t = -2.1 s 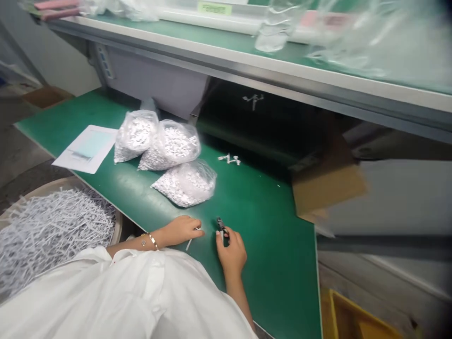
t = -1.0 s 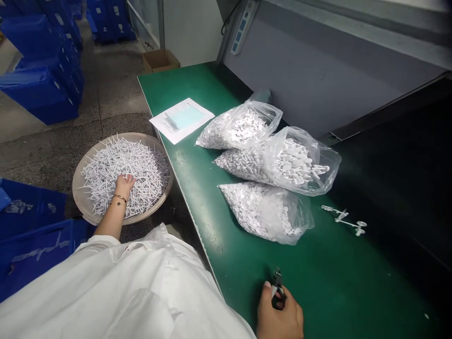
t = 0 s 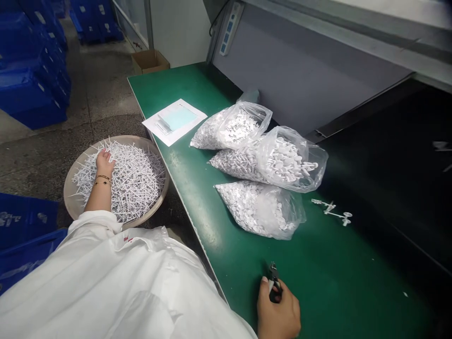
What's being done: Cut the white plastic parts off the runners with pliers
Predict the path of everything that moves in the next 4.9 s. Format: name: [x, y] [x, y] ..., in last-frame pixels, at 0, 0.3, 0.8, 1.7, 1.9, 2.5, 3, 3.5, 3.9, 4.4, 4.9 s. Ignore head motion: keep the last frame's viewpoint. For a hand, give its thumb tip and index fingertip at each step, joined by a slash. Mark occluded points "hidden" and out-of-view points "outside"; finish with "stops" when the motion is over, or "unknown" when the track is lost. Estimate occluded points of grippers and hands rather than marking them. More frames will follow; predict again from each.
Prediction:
black cutting pliers: [274, 283] [274, 283] [274, 281] [318, 219] [326, 205] [334, 242] [280, 279] [272, 274] stops
white plastic runner with parts: [333, 211] [333, 211] [333, 211] [333, 211] [333, 211] [337, 232] [292, 268] [296, 265] [298, 271] [307, 275] [315, 284]
left hand: [104, 151]/[106, 148] [106, 154]/[107, 151] [125, 159]/[120, 151] [245, 245]/[253, 253] [243, 242]/[254, 252] [245, 243]/[254, 252] [275, 258]/[274, 258] [274, 252]/[268, 246] [272, 249]/[268, 244] [271, 252]/[266, 249] [270, 252]/[266, 249]
right hand: [267, 278]/[273, 278] [266, 279]/[272, 277] [270, 278]/[273, 275] [314, 223]/[325, 217] [318, 210]/[331, 202] [324, 241]/[330, 231] [271, 280]/[283, 269] [267, 276]/[273, 267] [263, 272]/[268, 264] stops

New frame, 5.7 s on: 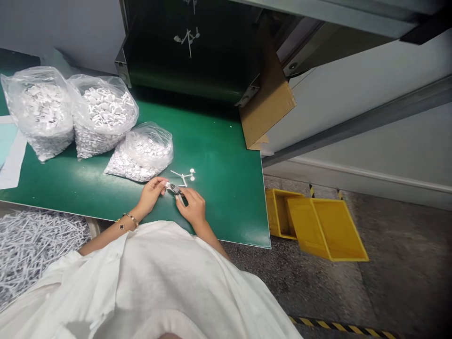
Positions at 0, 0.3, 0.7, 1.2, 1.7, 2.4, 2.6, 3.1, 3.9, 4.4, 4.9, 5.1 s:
black cutting pliers: [179, 194] [178, 194] [176, 193] [176, 191] [177, 196] [189, 194] [194, 196] [213, 193] [201, 189] [186, 194] stops
white plastic runner with parts: [184, 176] [184, 176] [184, 176] [184, 176] [184, 176] [184, 176] [184, 176] [184, 176] [185, 191] [176, 196] stops
small white plastic part: [167, 186] [167, 186] [166, 186] [165, 185] [166, 186] [23, 112] hidden hidden hidden hidden hidden hidden
left hand: [166, 182]/[168, 182] [166, 182]/[169, 183] [165, 181]/[167, 182] [166, 182]/[166, 182] [167, 182]/[168, 183] [29, 110]/[21, 105] [46, 115]/[41, 106] [186, 171]/[193, 167] [180, 183]/[182, 180] [175, 192]/[173, 189] stops
right hand: [179, 196]/[176, 190] [177, 197]/[176, 189] [176, 196]/[175, 187] [175, 195]/[173, 185] [176, 199]/[174, 191] [187, 198]/[185, 187] [192, 200]/[188, 191] [213, 197]/[199, 200] [199, 192]/[204, 186] [185, 198]/[187, 190] stops

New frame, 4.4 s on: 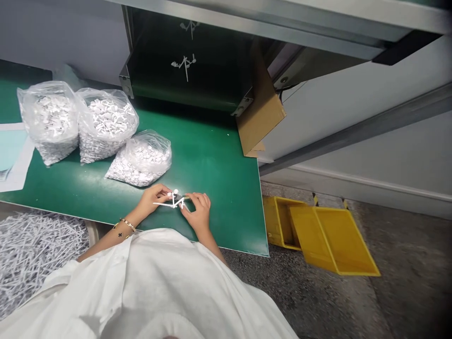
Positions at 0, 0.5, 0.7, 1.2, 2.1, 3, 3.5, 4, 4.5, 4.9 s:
white plastic runner with parts: [172, 201] [173, 201] [174, 201] [172, 202] [165, 203] [166, 217] [166, 217] [166, 221] [168, 222] [165, 186]
small white plastic part: hidden hidden hidden hidden hidden [159, 182] [102, 107] hidden hidden hidden
left hand: [172, 197]/[170, 194] [172, 198]/[170, 196] [173, 199]/[171, 196] [171, 199]/[170, 196] [169, 199]/[169, 195] [160, 183]/[162, 180] [106, 114]/[99, 102] [167, 212]/[175, 210] [171, 211]/[171, 216] [166, 186]/[164, 186]

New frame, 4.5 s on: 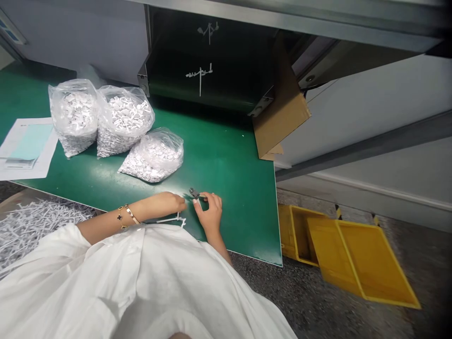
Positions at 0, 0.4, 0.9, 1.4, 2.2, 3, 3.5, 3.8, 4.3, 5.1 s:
black cutting pliers: [197, 196] [191, 196] [191, 196] [191, 196] [190, 198] [193, 197] [188, 197] [189, 197] [198, 197] [196, 200]
white plastic runner with parts: [177, 219] [175, 183] [178, 182] [177, 188] [177, 192] [183, 195] [181, 205] [181, 205] [183, 210] [13, 252]
small white plastic part: hidden hidden hidden hidden hidden [176, 191] [161, 151] hidden hidden hidden
left hand: [181, 209]/[180, 213] [177, 183]/[175, 184] [182, 189]/[180, 188] [183, 191]/[181, 190] [183, 192]/[181, 191] [183, 195]/[182, 194] [163, 154]/[165, 152] [173, 165]/[176, 160] [179, 206]/[182, 204] [18, 243]/[17, 241]

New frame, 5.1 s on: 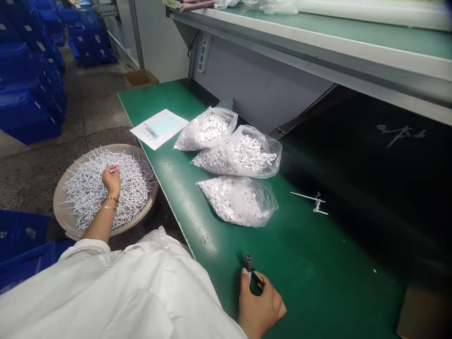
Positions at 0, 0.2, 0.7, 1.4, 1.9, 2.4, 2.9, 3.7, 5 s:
black cutting pliers: [251, 269] [252, 269] [259, 268] [279, 283] [278, 280] [283, 290] [278, 289] [251, 262] [251, 264]
white plastic runner with parts: [313, 202] [313, 202] [313, 202] [348, 200] [351, 216] [281, 266] [239, 252] [252, 262] [251, 262]
left hand: [119, 169]/[119, 167] [111, 175]/[111, 173] [235, 243]/[247, 246] [329, 217]/[342, 203] [327, 230]/[331, 230] [258, 264]/[270, 265] [241, 246]/[243, 247] [251, 247]/[246, 241] [246, 243]/[241, 239]
right hand: [247, 269]/[254, 271] [247, 270]/[255, 271] [257, 270]/[264, 272] [273, 284]/[285, 287] [272, 283]/[285, 285] [278, 289]/[284, 288] [273, 284]/[279, 284] [248, 268]/[259, 266] [246, 264]/[254, 263]

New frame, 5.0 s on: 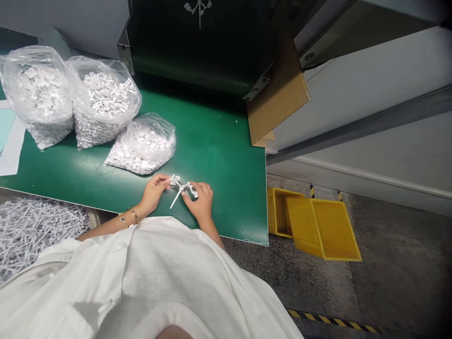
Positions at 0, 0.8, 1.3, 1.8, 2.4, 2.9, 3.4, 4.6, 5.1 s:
white plastic runner with parts: [182, 189] [182, 191] [182, 192] [181, 195] [178, 201] [178, 201] [183, 203] [169, 178] [168, 179]
small white plastic part: hidden hidden hidden [174, 182] [134, 154] [117, 122] hidden hidden hidden
left hand: [171, 181]/[169, 180] [173, 183]/[171, 182] [173, 184]/[171, 182] [174, 183]/[171, 182] [140, 156]/[142, 155] [126, 126]/[130, 121] [177, 208]/[176, 198] [175, 180]/[174, 180] [175, 182]/[174, 182]

